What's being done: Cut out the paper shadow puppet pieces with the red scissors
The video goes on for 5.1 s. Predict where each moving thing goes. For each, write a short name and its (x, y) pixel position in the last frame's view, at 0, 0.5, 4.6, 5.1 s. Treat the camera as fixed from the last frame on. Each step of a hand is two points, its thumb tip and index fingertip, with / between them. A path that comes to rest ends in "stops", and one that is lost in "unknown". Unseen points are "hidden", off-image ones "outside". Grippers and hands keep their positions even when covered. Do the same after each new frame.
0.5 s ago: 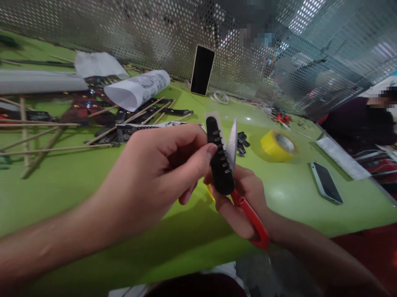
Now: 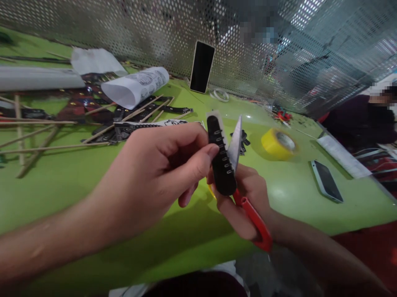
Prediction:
red-handled scissors: (237, 193) (238, 192) hidden (237, 185)
black oblong paper puppet piece: (221, 155) (221, 155) (222, 164) (219, 152)
left hand: (215, 150)/(200, 182) (215, 151)/(199, 183) (221, 164)/(218, 188) (224, 155)/(219, 180)

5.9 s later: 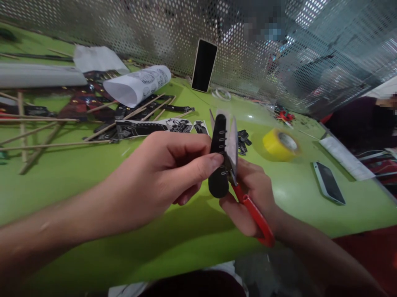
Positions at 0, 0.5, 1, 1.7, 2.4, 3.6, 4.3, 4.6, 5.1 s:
black oblong paper puppet piece: (219, 155) (218, 156) (218, 158) (224, 143) (226, 148) (225, 146) (225, 147) (224, 148) (222, 152)
left hand: (226, 160)/(197, 190) (226, 172)/(194, 189) (224, 170)/(205, 191) (225, 164)/(218, 175) (215, 162)/(214, 186) (207, 164)/(196, 186) (200, 157)/(200, 178) (180, 134)/(182, 154) (215, 170)/(201, 193)
right hand: (225, 190)/(222, 188) (222, 195)/(224, 190) (222, 193)/(216, 188) (223, 177)/(219, 179) (214, 183)/(212, 173) (213, 188)/(216, 185) (212, 193)/(215, 189) (213, 193)/(215, 189) (214, 187)/(216, 186)

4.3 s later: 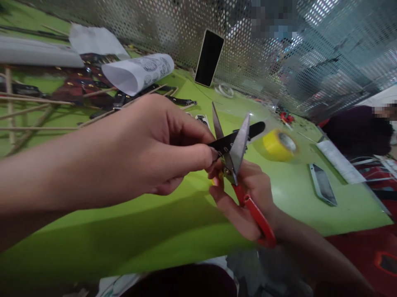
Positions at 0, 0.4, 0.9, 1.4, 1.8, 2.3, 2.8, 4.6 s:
red-handled scissors: (237, 183) (237, 184) (237, 183) (238, 184) (239, 184) (240, 186) (240, 187) (243, 188)
black oblong paper puppet piece: (230, 141) (228, 142) (227, 145) (231, 143) (231, 151) (232, 152) (232, 152) (236, 163)
left hand: (204, 150)/(201, 171) (183, 124)/(185, 146) (219, 164)/(204, 186) (227, 147)/(213, 167) (232, 157)/(217, 185) (236, 167)/(217, 187) (238, 164)/(221, 184) (248, 168)/(221, 196)

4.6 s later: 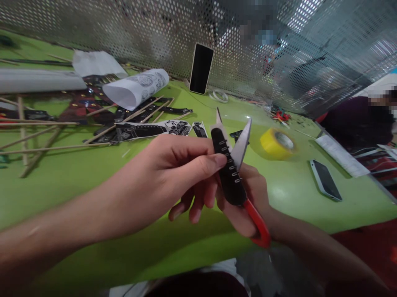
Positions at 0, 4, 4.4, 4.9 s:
red-handled scissors: (241, 190) (236, 184) (235, 182) (236, 185)
black oblong paper puppet piece: (228, 167) (222, 160) stops
left hand: (239, 171)/(216, 198) (228, 169)/(206, 152) (227, 153)/(214, 142) (225, 157)/(205, 156)
right hand: (217, 161)/(216, 187) (211, 180)/(205, 184) (213, 180)/(212, 181) (211, 175)/(216, 180)

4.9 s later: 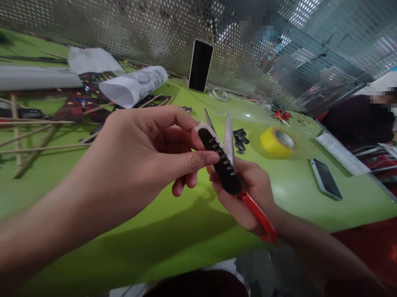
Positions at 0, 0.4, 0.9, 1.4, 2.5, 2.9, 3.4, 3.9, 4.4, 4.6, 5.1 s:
red-handled scissors: (236, 185) (236, 185) (231, 183) stops
black oblong paper puppet piece: (220, 160) (219, 160) (214, 156) (210, 148) (205, 145) (206, 147) stops
left hand: (224, 156)/(203, 156) (227, 157)/(208, 156) (237, 153)/(218, 147) (225, 159)/(213, 158) (204, 154)/(206, 176) (204, 158)/(196, 190) (205, 168)/(203, 181) (200, 160)/(197, 183) (197, 162)/(192, 185) (199, 163)/(196, 185) (212, 168)/(204, 180)
right hand: (211, 174)/(215, 179) (209, 175)/(216, 180) (218, 176)/(217, 180) (215, 167)/(215, 179) (210, 181)/(210, 176) (205, 184)/(208, 177) (202, 186)/(210, 179) (203, 186)/(213, 184) (205, 185)/(213, 183) (206, 185)/(214, 184) (209, 180)/(217, 185)

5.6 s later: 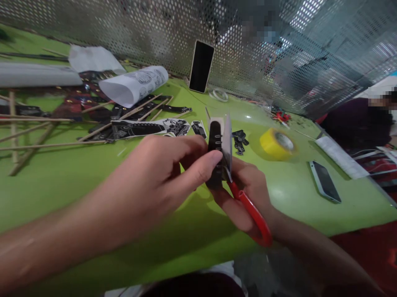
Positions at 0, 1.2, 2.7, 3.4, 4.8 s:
black oblong paper puppet piece: (215, 154) (222, 160) (221, 166) (225, 166) (223, 168)
right hand: (214, 182)/(214, 186) (220, 188)/(226, 195) (213, 183)/(219, 189) (213, 180)/(219, 188) unknown

